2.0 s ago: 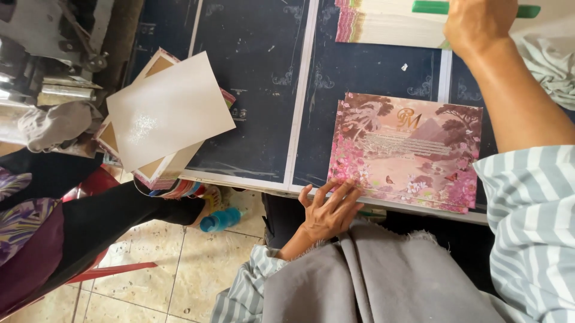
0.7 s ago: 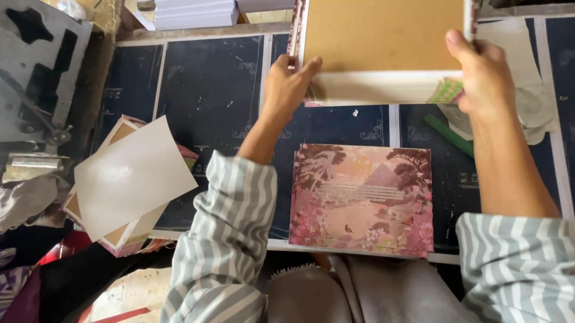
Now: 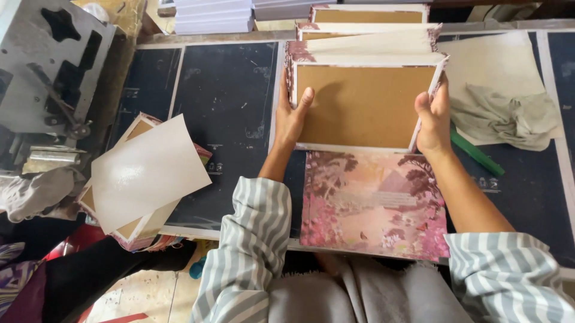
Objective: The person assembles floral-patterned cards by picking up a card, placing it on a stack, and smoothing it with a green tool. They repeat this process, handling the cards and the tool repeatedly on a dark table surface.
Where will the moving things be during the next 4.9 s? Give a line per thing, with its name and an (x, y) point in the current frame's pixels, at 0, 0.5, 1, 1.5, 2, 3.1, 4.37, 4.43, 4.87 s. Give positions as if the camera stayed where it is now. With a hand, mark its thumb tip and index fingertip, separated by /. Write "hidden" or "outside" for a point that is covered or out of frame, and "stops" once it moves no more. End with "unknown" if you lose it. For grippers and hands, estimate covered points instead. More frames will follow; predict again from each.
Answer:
stack of brown card boards: (364, 100) (385, 73) (366, 80) stops
brown board with white border: hidden hidden (369, 50) (394, 58) hidden (359, 232) hidden hidden hidden
pink floral sheet with white back: (149, 173) (149, 173) (149, 173) (137, 177) (124, 198) outside (357, 211) (367, 198) (368, 203)
left hand: (315, 87)/(282, 66) (313, 63)/(281, 34) (242, 115)/(222, 111) (199, 175)/(178, 164) (138, 200)/(135, 211) (282, 304)/(262, 314) (298, 239)/(292, 243) stops
right hand: (426, 89)/(444, 61) (467, 40)/(486, 16) (370, 108)/(376, 90) (415, 85)/(408, 69) (497, 213)/(489, 190) (359, 279)/(379, 255) unknown

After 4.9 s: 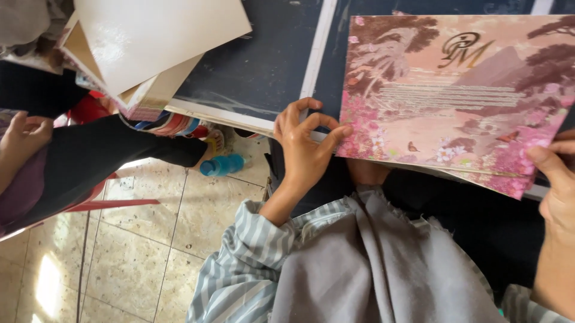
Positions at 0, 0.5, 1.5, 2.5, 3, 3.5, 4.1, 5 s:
green smoothing tool: outside outside outside outside outside (553, 59) (435, 124) outside
pink floral sheet with white back: (454, 94) (465, 85) (441, 109) (459, 102) (444, 82) stops
left hand: (349, 128)/(338, 131) (352, 124)/(339, 126) (432, 95)/(409, 29) (434, 92)/(432, 27) (481, 220)/(491, 173) (474, 212)/(485, 176) (395, 186)/(403, 166) (279, 12)/(257, 18)
right hand: (533, 149)/(544, 152) (518, 145)/(535, 147) unknown

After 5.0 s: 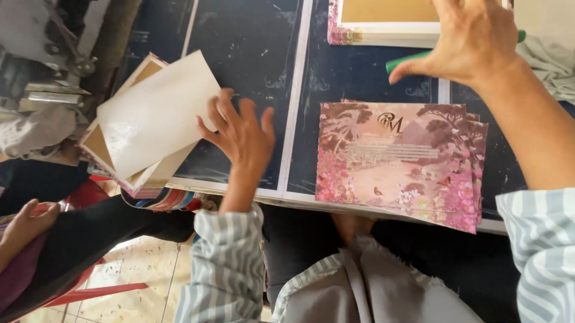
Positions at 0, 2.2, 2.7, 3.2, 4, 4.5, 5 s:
green smoothing tool: (449, 54) (401, 118) (431, 206) (536, 150) (478, 169) (527, 205) (526, 189)
brown board with white border: (413, 9) (392, 196) (399, 147) (411, 164) (411, 164) hidden hidden
brown board with white border: hidden (415, 40) (446, 36) stops
pink floral sheet with white back: (162, 115) hidden hidden (432, 77) (523, 92) (417, 131) (416, 135)
right hand: (390, 79)/outside (394, 89)/(390, 88) (402, 216)/(389, 185) (482, 137)/(495, 138) (447, 160)/(445, 156) (505, 164)/(512, 170) unknown

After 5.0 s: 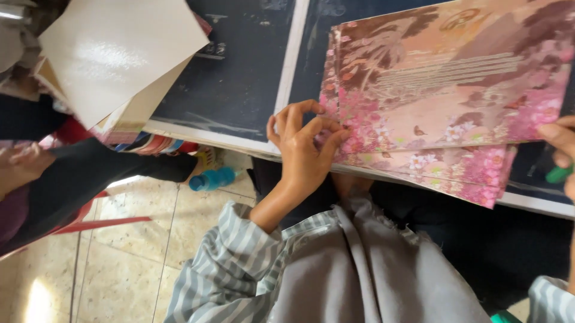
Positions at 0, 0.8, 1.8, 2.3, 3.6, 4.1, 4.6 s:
green smoothing tool: (566, 156) outside (536, 149) (533, 152) (549, 155) (505, 63) (388, 95)
pink floral sheet with white back: (449, 79) (436, 78) (409, 94) (422, 101) (404, 97) stops
left hand: (348, 129)/(338, 133) (350, 128)/(338, 133) (422, 140)/(432, 91) (423, 89)/(415, 30) (444, 187)/(458, 152) (447, 203)/(447, 166) (433, 197)/(439, 175)

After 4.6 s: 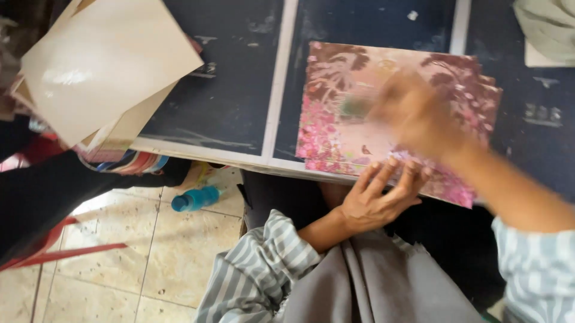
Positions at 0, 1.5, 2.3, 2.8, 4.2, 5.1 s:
green smoothing tool: (373, 108) (496, 136) (503, 199) (506, 224) (522, 190) (536, 148)
pink floral sheet with white back: (110, 65) outside (424, 117) (414, 121) (419, 124) (427, 100)
left hand: (419, 200)/(424, 178) outside (328, 154)/(317, 153) (323, 155)/(312, 159) (405, 121)/(382, 61) (439, 177)/(463, 134)
right hand: (381, 111)/(369, 111) (439, 138)/(448, 118) unknown

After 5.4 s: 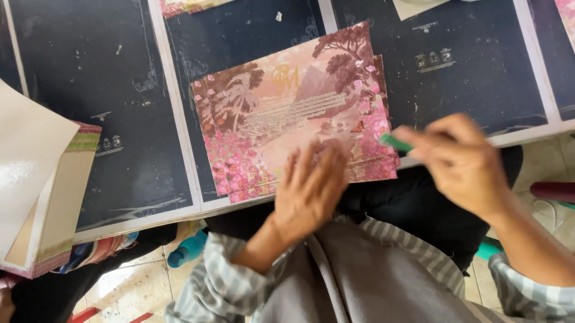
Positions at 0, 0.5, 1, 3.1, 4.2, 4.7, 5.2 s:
green smoothing tool: (406, 144) (363, 142) (302, 155) (353, 205) hidden hidden (444, 176)
brown board with white border: hidden hidden hidden (280, 160) (281, 179) hidden hidden
pink floral sheet with white back: (29, 157) (29, 157) (29, 157) outside (311, 77) (291, 128) (309, 125)
left hand: (348, 179)/(346, 156) (340, 196)/(341, 173) (326, 195)/(334, 185) (1, 121)/outside (213, 152)/(216, 158) (224, 216)/(217, 221) (221, 217)/(217, 221)
right hand: (416, 151)/(404, 135) (354, 140)/(329, 144) (295, 164)/(266, 163) (323, 191)/(309, 181) unknown

